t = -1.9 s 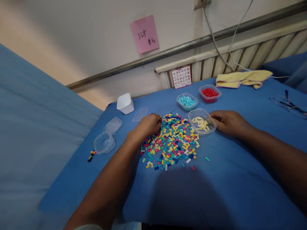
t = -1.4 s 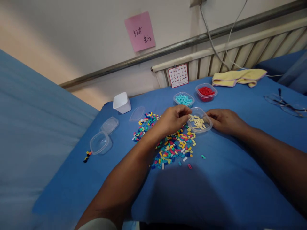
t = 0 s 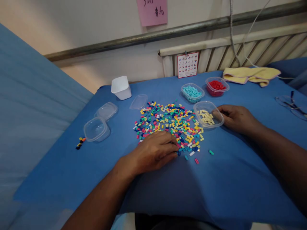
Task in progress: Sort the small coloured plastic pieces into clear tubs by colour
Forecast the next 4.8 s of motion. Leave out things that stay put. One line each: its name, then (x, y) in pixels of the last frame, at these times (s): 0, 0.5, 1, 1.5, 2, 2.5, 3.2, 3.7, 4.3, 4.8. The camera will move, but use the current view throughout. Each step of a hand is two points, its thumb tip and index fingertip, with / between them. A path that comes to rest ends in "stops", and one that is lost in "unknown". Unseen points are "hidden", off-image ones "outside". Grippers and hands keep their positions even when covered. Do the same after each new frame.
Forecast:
clear tub of cream pieces: (208, 115) (208, 114) (208, 114) (208, 115) (209, 116) (209, 117) (205, 115) (205, 118) (174, 97) (161, 95)
pile of mixed coloured plastic pieces: (168, 127) (168, 125) (170, 125) (168, 130) (172, 132) stops
left hand: (176, 154)/(179, 152) (190, 161)/(196, 152) (176, 144)/(179, 138) (143, 120)/(145, 115) (137, 122)/(139, 116) (138, 121)/(138, 115) (149, 122)/(148, 115) (139, 113)/(144, 112) (134, 113)/(144, 119) (133, 112)/(143, 118)
right hand: (213, 114)/(213, 116) (212, 114)/(211, 116) (214, 113)/(210, 115) (214, 114)/(212, 116) (211, 115)/(214, 117) (212, 116)/(214, 118) (216, 108)/(213, 112) (211, 114)/(211, 113) (182, 92)/(187, 95) (168, 90)/(171, 88)

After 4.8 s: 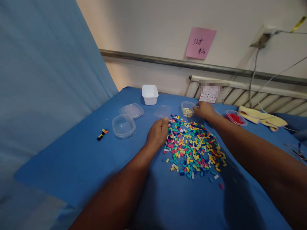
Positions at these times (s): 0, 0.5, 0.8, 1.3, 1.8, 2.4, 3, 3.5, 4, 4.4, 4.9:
clear plastic lid: (163, 111) (163, 111) (163, 111) (163, 111) (160, 114) (164, 115) (166, 118) (167, 120) (169, 117) (190, 117) (237, 144)
pile of mixed coloured plastic pieces: (192, 147) (192, 147) (192, 147) (187, 153) (186, 152) (186, 152) (186, 152) (186, 152) (186, 152) (186, 152) (196, 148)
left hand: (167, 117)/(170, 125) (161, 115)/(167, 118) (160, 114)/(167, 118) (154, 113)/(162, 115) (150, 111)/(160, 113) (145, 110)/(155, 111) (159, 115)/(163, 120) (159, 115)/(161, 120) (164, 110)/(166, 113) (164, 112)/(169, 116) (186, 140)/(186, 131)
right hand: (194, 107)/(195, 106) (195, 122)/(195, 123) (184, 127)/(181, 124) (166, 127)/(167, 129) (162, 123)/(161, 124) (161, 127)/(159, 125) (166, 129)/(164, 130) (164, 129)/(166, 131) (167, 126)/(167, 125) (197, 126)/(198, 127) (250, 161)/(243, 156)

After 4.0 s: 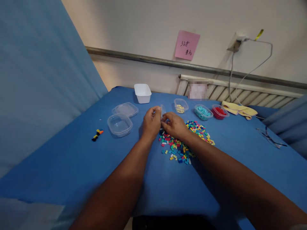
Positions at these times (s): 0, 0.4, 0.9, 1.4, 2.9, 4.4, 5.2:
clear plastic lid: (163, 114) (183, 111) (223, 133) (224, 127) (220, 128) stops
pile of mixed coloured plastic pieces: (183, 142) (183, 142) (190, 139) (191, 137) (190, 137) (192, 134) (192, 134)
left hand: (159, 107)/(160, 110) (159, 108)/(163, 113) (181, 132)/(179, 125) (191, 141)/(184, 128) (190, 129)/(178, 121) (170, 118)/(169, 117) (161, 122)/(161, 124)
right hand: (162, 123)/(162, 121) (189, 118)/(190, 120) (233, 145)/(228, 142) (220, 139)/(213, 131) (227, 133)/(221, 129) stops

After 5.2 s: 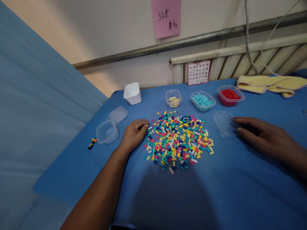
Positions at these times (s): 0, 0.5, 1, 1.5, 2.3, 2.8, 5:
left hand: (148, 125)/(150, 126) (146, 128)/(151, 126) (147, 128)/(151, 126) (148, 127)/(151, 126) (178, 153)/(181, 153) (167, 145)/(169, 142) outside
right hand: (238, 130)/(233, 122) (236, 130)/(230, 123) (236, 129)/(230, 121) (236, 130)/(230, 121) (237, 131)/(232, 123) (238, 132)/(232, 124) (208, 144)/(205, 147)

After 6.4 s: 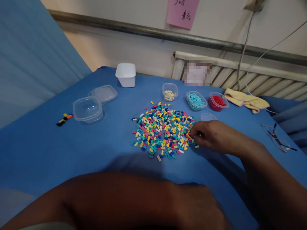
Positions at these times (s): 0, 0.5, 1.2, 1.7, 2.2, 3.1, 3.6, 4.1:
small pink plastic piece: hidden hidden hidden hidden hidden (195, 117) (208, 117) hidden
right hand: (197, 138)/(196, 141) (196, 142)/(192, 145) (195, 141)/(195, 146) (214, 116)/(214, 116) (199, 115)/(195, 109) (199, 117)/(195, 118) (215, 106)/(212, 106) (194, 120)/(187, 120)

